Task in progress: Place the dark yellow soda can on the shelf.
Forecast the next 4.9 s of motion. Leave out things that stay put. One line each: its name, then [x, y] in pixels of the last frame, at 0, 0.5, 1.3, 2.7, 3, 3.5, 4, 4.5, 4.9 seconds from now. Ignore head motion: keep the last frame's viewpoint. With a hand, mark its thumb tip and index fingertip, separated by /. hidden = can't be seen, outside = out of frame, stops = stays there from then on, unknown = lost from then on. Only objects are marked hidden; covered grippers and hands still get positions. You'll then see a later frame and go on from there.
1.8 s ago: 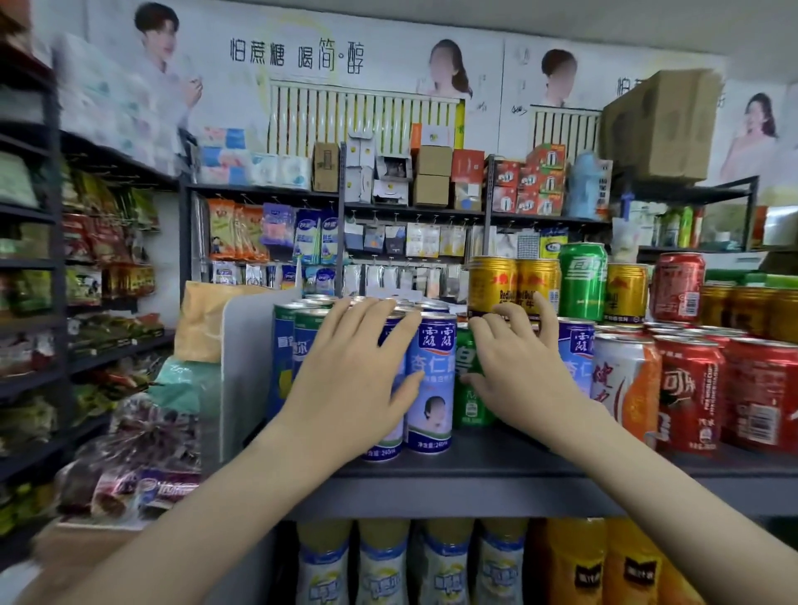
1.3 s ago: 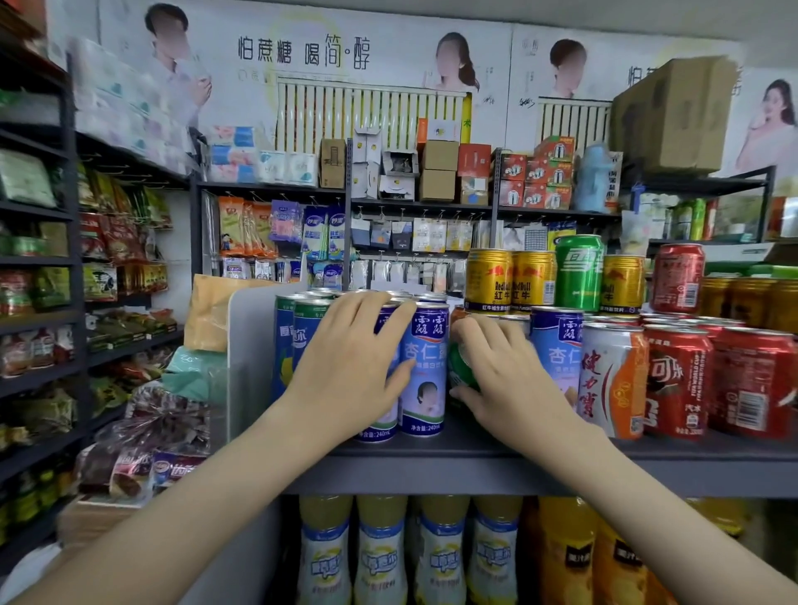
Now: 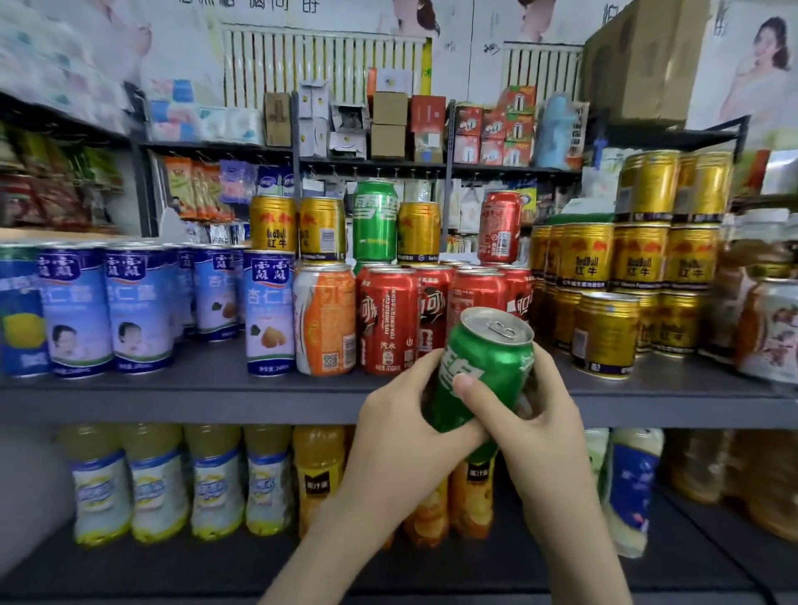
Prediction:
green Sprite can: [480, 378] [480, 392] [465, 294] [384, 324] [381, 321] [382, 300] stops
red Coca-Cola can: [389, 319] [389, 319] [394, 324] [252, 324] [282, 351] [408, 389] [559, 341] [541, 323] [539, 318]
left hand: [504, 411]/[498, 355] [499, 415]/[481, 362] [417, 305]/[393, 255] [254, 318]/[187, 275] [283, 343]/[227, 304] [421, 372]/[389, 318] [492, 350]/[459, 295] [494, 342]/[468, 292] [379, 317]/[377, 277]
right hand: [458, 387]/[488, 323] [455, 369]/[477, 345] [460, 272]/[464, 251] [359, 303]/[382, 285] [361, 311]/[408, 273] [382, 413]/[409, 348] [534, 345]/[578, 305] [521, 330]/[581, 268] [507, 311]/[546, 244]

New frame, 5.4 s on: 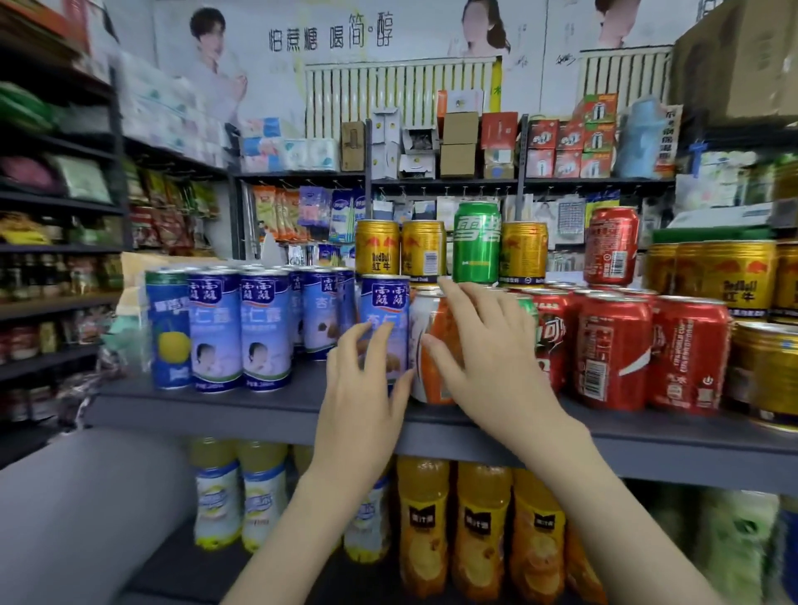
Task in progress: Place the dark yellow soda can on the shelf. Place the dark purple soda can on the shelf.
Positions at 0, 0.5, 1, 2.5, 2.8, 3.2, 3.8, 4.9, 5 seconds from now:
blue almond drink can: [385, 327] [383, 330] [361, 334] [305, 316] stops
orange and white Jianlibao can: [433, 346] [438, 349] [443, 348] [408, 350] [408, 350] [408, 350] [417, 337] [339, 333] [347, 336]
left hand: [406, 373]/[387, 326] [396, 360]/[366, 308] [382, 342]/[353, 313] [264, 311]/[258, 264] [260, 307]/[257, 261] [282, 323]/[278, 285] [446, 369]/[395, 332] [369, 361]/[320, 335] [377, 365]/[334, 336]
right hand: [428, 339]/[441, 287] [423, 361]/[444, 314] [430, 362]/[446, 303] [287, 281]/[315, 279] [296, 285]/[310, 288] [317, 278]/[322, 236] [434, 386]/[446, 341] [394, 302]/[382, 270] [410, 298]/[399, 255]

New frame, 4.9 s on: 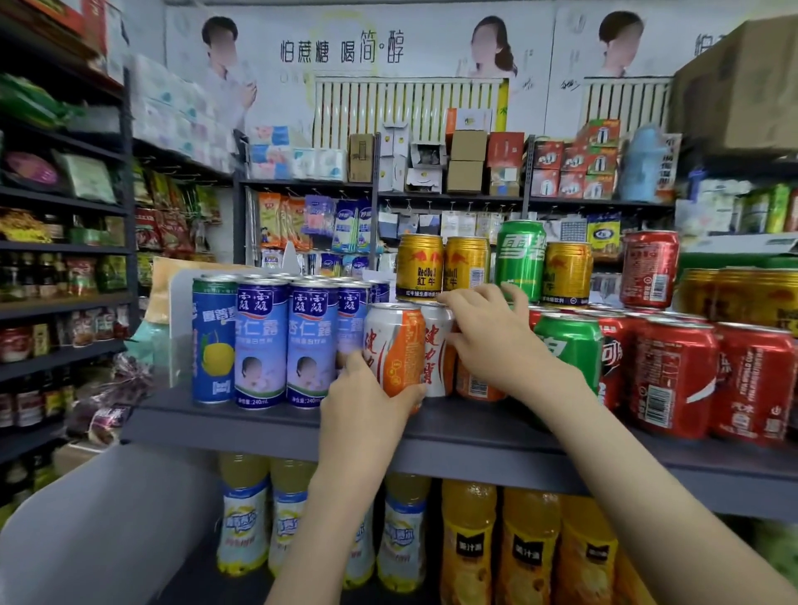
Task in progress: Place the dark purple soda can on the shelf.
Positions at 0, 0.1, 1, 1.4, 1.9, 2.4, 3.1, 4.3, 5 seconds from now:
green Sprite can: [569, 355] [569, 355] [569, 374] [644, 388] [674, 390] [634, 385] [539, 360] stops
red Coca-Cola can with football print: [610, 358] [610, 358] [610, 358] [610, 358] [553, 354] [549, 344] [509, 336] [616, 380] [616, 380]
orange and white Jianlibao can: [394, 349] [403, 353] [428, 359] stops
left hand: [428, 380]/[372, 350] [437, 385]/[388, 352] [494, 428]/[467, 373] [548, 400]/[555, 342] [551, 338]/[543, 301] [587, 348]/[537, 323] [558, 336]/[489, 278] [651, 321]/[621, 253] [529, 226]/[529, 199]
right hand: [451, 319]/[436, 286] [471, 316]/[459, 272] [543, 369]/[577, 348] [618, 395]/[652, 350] [651, 396]/[674, 348] [610, 394]/[636, 346] [542, 365]/[568, 317] [702, 362]/[711, 310] [551, 265]/[579, 250]

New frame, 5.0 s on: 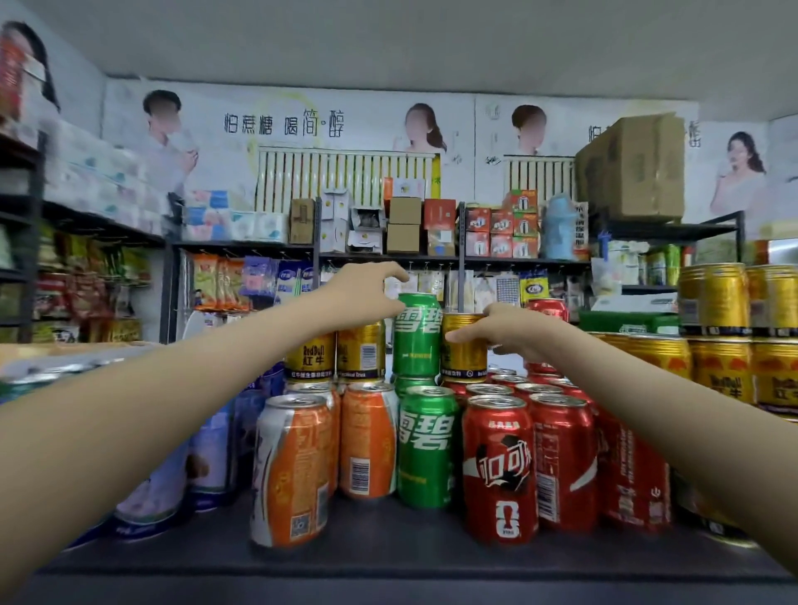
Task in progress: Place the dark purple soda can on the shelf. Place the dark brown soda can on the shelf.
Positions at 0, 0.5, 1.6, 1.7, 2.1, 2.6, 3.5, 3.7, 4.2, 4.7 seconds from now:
gold Red Bull can: [464, 346] [475, 329] [796, 487] [772, 481] outside outside stops
gold Red Bull can: [311, 353] [311, 353] [311, 353] [311, 353] [311, 353] [311, 353] [312, 344] [307, 340] [360, 269] outside
gold Red Bull can: [362, 349] [362, 349] [362, 349] [362, 349] [362, 349] [362, 349] [355, 343] [354, 340] [446, 258] outside
left hand: [408, 302]/[412, 274] [411, 330]/[416, 293] [796, 498]/[757, 426] [791, 501]/[758, 432] [773, 527]/[746, 465] [493, 438]/[483, 382] [335, 340]/[308, 331] [331, 339]/[305, 326] [405, 264]/[343, 205] outside
right hand: [441, 339]/[475, 320] [452, 330]/[473, 319] outside/[793, 454] [789, 489]/[773, 448] outside [545, 414]/[545, 343] [333, 341]/[360, 296] [333, 338]/[362, 305] [422, 262]/[449, 196] outside

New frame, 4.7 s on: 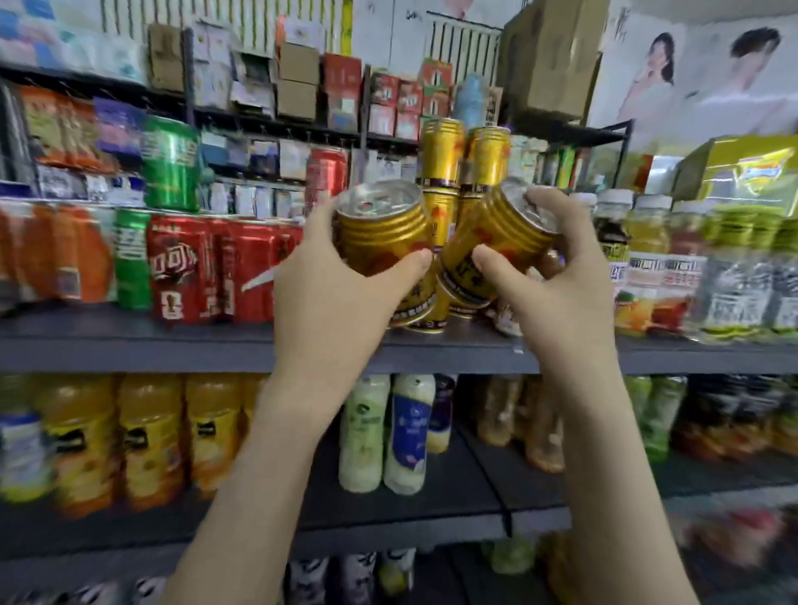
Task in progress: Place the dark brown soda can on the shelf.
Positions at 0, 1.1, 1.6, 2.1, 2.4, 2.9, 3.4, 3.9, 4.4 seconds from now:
gold Red Bull can: [388, 253] [433, 248] [436, 219] stops
gold Red Bull can: [497, 243] [477, 296] stops
orange and white Jianlibao can: [511, 314] [540, 279] [530, 284] [539, 284] [571, 292] [490, 433] [312, 538] [4, 507] outside
left hand: [435, 242]/[361, 193] [469, 244]/[430, 207] [471, 213]/[440, 198] [468, 226]/[414, 178] [512, 272]/[506, 227] [522, 457]/[497, 396] [326, 562]/[314, 507] outside/[8, 460] outside
right hand: [479, 245]/[524, 191] [503, 285]/[529, 253] [517, 286]/[551, 240] [515, 281]/[556, 245] [543, 291]/[605, 259] [484, 424]/[508, 369] [300, 525]/[296, 511] outside outside

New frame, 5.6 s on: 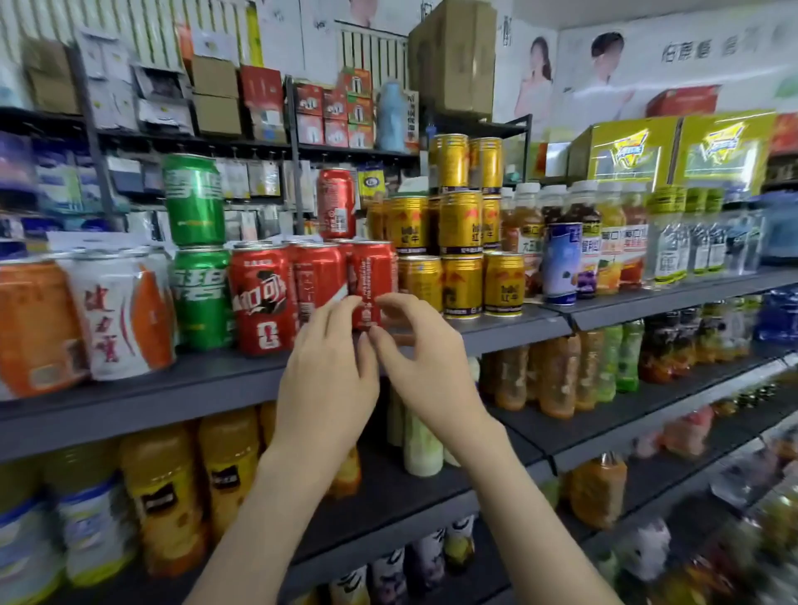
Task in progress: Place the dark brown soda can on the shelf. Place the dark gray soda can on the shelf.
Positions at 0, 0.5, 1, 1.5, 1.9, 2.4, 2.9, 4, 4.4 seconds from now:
blue almond drink can: [562, 263] [562, 263] [559, 259] [542, 261] [323, 304] [11, 434] outside outside outside
left hand: [363, 332]/[357, 289] [556, 304]/[533, 278] [547, 309]/[527, 283] [541, 285]/[521, 270] [353, 330]/[326, 296] [54, 456]/[34, 405] outside outside outside
right hand: [371, 325]/[372, 293] [576, 286]/[596, 275] [554, 285]/[567, 280] [537, 301]/[538, 272] [317, 372]/[318, 321] [48, 456]/[19, 421] outside outside outside

